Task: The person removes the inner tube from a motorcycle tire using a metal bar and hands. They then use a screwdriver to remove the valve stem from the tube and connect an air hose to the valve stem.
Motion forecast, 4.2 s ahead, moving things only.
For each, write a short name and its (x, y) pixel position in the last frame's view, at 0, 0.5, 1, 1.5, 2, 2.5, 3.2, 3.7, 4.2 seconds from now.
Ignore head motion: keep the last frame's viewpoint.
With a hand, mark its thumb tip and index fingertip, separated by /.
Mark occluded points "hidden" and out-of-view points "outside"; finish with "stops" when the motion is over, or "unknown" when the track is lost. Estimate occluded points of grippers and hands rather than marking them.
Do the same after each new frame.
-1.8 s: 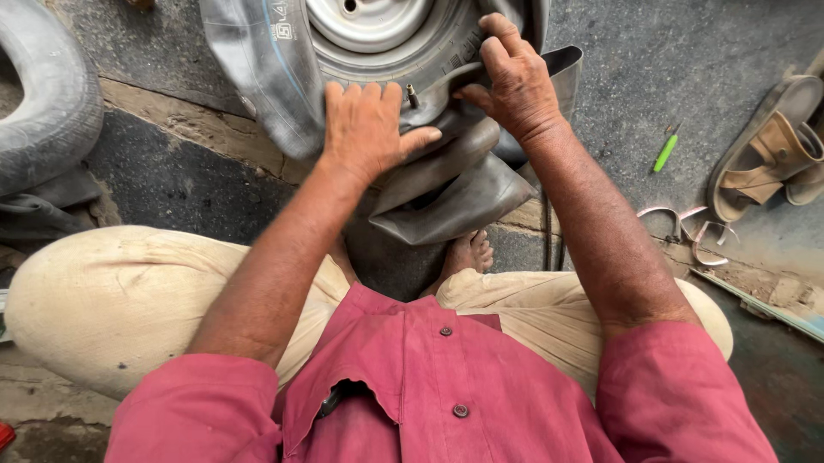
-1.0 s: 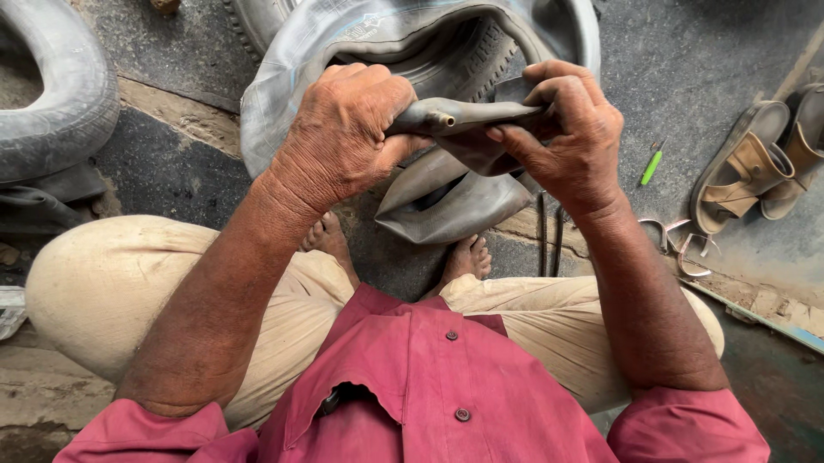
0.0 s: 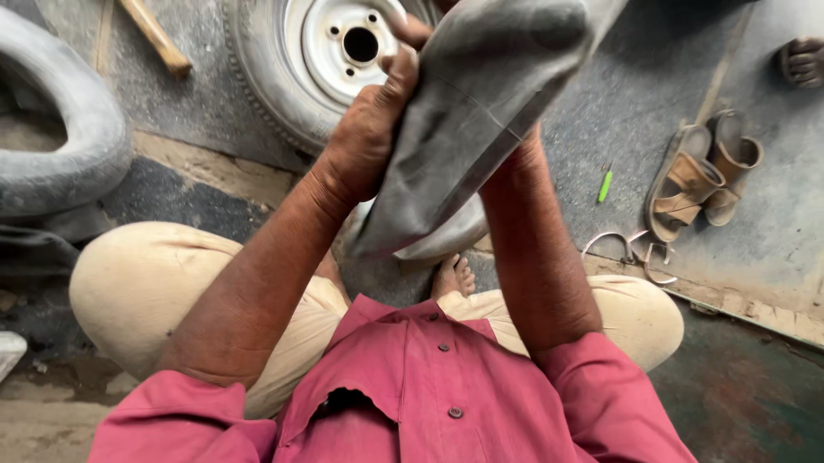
gray deflated inner tube: (470, 103) (355, 108) (367, 119) (382, 77) (359, 19) (317, 57) (354, 90) (362, 91) (395, 132)
green-handled screwdriver: (605, 184) (605, 184) (605, 184) (605, 184) (594, 188) (596, 177) (577, 163) (731, 182) (473, 147)
left hand: (403, 61)/(444, 119) outside (379, 93)/(369, 66) (389, 148)/(416, 103) outside (260, 104)/(237, 109) (318, 70)/(287, 35) (335, 75)/(321, 73) (402, 164)/(394, 154)
right hand: (477, 63)/(467, 64) (318, 68)/(332, 19) (678, 115)/(680, 98) (569, 235)/(573, 237) (593, 194)/(603, 193) (597, 177)/(604, 179) (582, 168)/(586, 170) (691, 176)/(707, 168) (445, 155)/(444, 151)

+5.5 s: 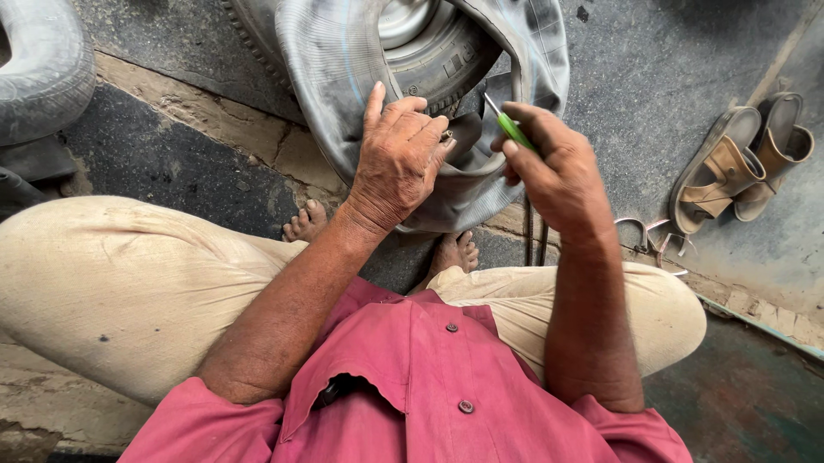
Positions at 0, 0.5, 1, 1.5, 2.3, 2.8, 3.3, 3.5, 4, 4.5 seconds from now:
green-handled screwdriver: (511, 129) (503, 145) (501, 144) (506, 147) (498, 151) (506, 156) (504, 155) (504, 150) (485, 153) (499, 154)
left hand: (450, 146)/(446, 122) (452, 150)/(451, 120) (456, 153)/(454, 123) (454, 153)/(453, 131) (457, 157)/(454, 133) (453, 155)/(453, 136) (454, 160)/(454, 139) (455, 161)/(454, 141) (453, 159)/(448, 140) (450, 161)/(447, 139)
right hand: (503, 145)/(500, 118) (505, 156)/(506, 134) (499, 155)/(500, 135) (507, 157)/(508, 137) (496, 159)/(498, 139) (497, 157)/(506, 146) (493, 156)/(505, 150) (493, 150)/(506, 148) (489, 144)/(515, 153) (487, 149)/(504, 150)

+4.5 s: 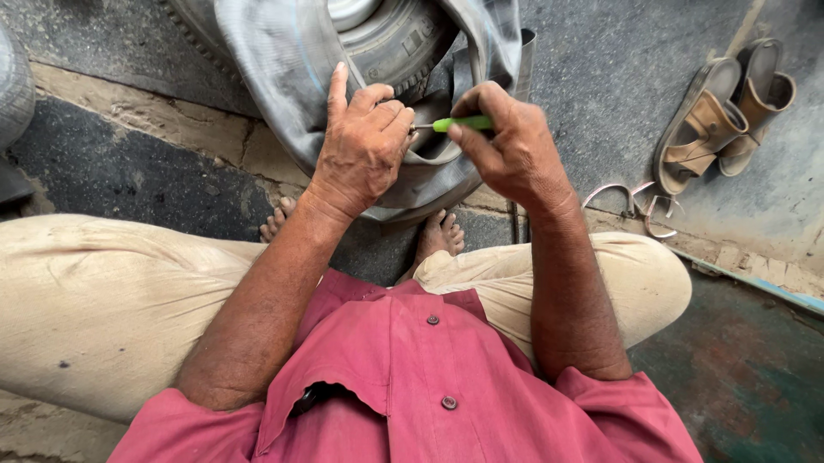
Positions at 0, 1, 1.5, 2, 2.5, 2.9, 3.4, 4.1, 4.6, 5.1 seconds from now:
gray deflated inner tube: (373, 80) (364, 78) (358, 53) (351, 49) (366, 42) (379, 32) outside outside outside outside
green-handled screwdriver: (458, 123) (453, 120) (452, 117) (459, 117) (454, 116) (516, 40) outside outside outside outside
left hand: (418, 136)/(411, 113) (418, 131)/(411, 112) (418, 130)/(411, 113) (416, 131)/(410, 113) (414, 131)/(405, 123) (396, 116)/(384, 120) (366, 59)/(356, 48) (393, 61)/(361, 8) (404, 98)/(363, 20) (406, 72)/outside
right hand: (450, 119)/(469, 117) (445, 116)/(476, 118) (447, 119)/(470, 110) (444, 124)/(464, 107) (442, 122)/(461, 115) (514, 48)/(510, 40) outside outside outside outside

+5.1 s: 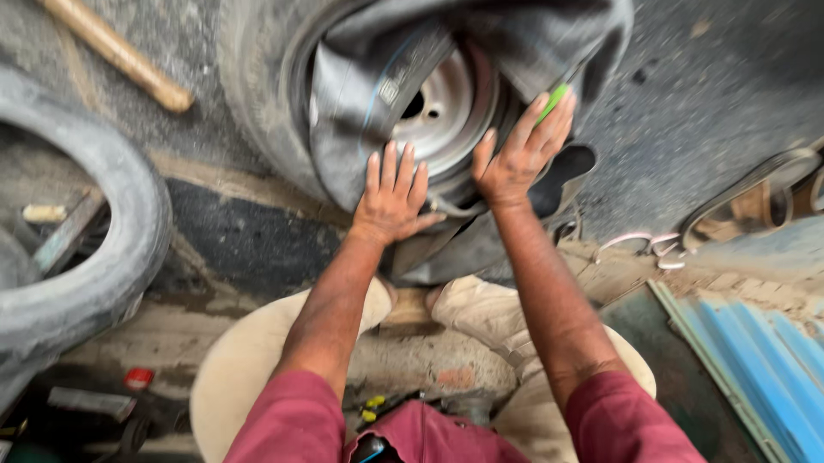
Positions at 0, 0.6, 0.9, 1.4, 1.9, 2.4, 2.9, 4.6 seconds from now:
gray deflated inner tube: (457, 84) (387, 233) stops
green-handled screwdriver: (552, 102) (542, 106) (563, 227) (596, 433) outside outside hidden hidden
left hand: (441, 218)/(420, 164) (384, 266)/(356, 238) (292, 442)/(288, 423) outside outside outside unknown
right hand: (493, 127)/(544, 95) (507, 137)/(528, 105) (534, 368)/(547, 352) (583, 446)/(580, 415) outside outside unknown

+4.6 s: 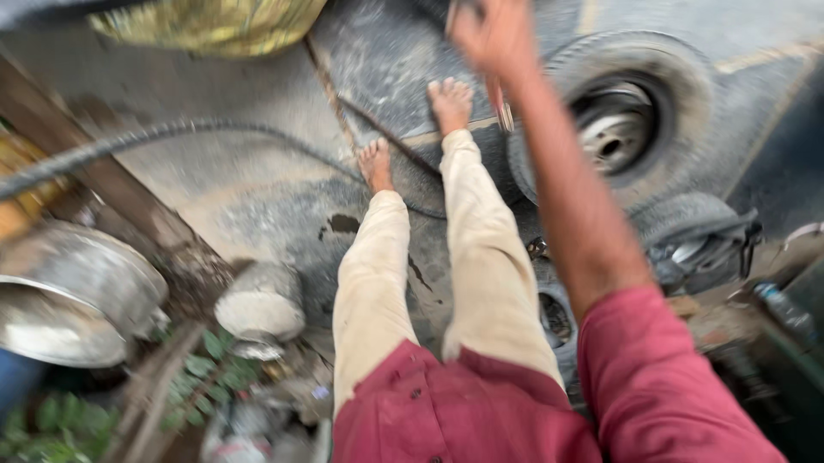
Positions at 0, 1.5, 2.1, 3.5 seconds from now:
air hose with red nozzle: (193, 126) (647, 194) (647, 195) (638, 257)
left hand: (391, 210)/(385, 207) (587, 155)/(589, 128) (594, 171)/(592, 158) (567, 232)/(558, 222)
right hand: (466, 41)/(475, 10) (744, 317)/(743, 296) (748, 301)/(754, 281) (759, 350)/(756, 317)

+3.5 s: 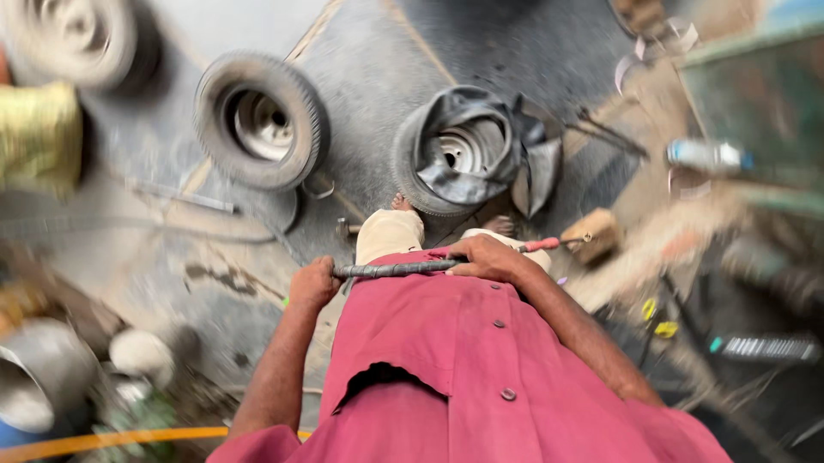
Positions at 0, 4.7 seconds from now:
gray deflated inner tube: (470, 144) (464, 210)
air hose with red nozzle: (399, 269) (468, 175)
left hand: (340, 273)/(329, 268) (480, 212)/(473, 214)
right hand: (453, 276)/(447, 257) (454, 174)/(452, 168)

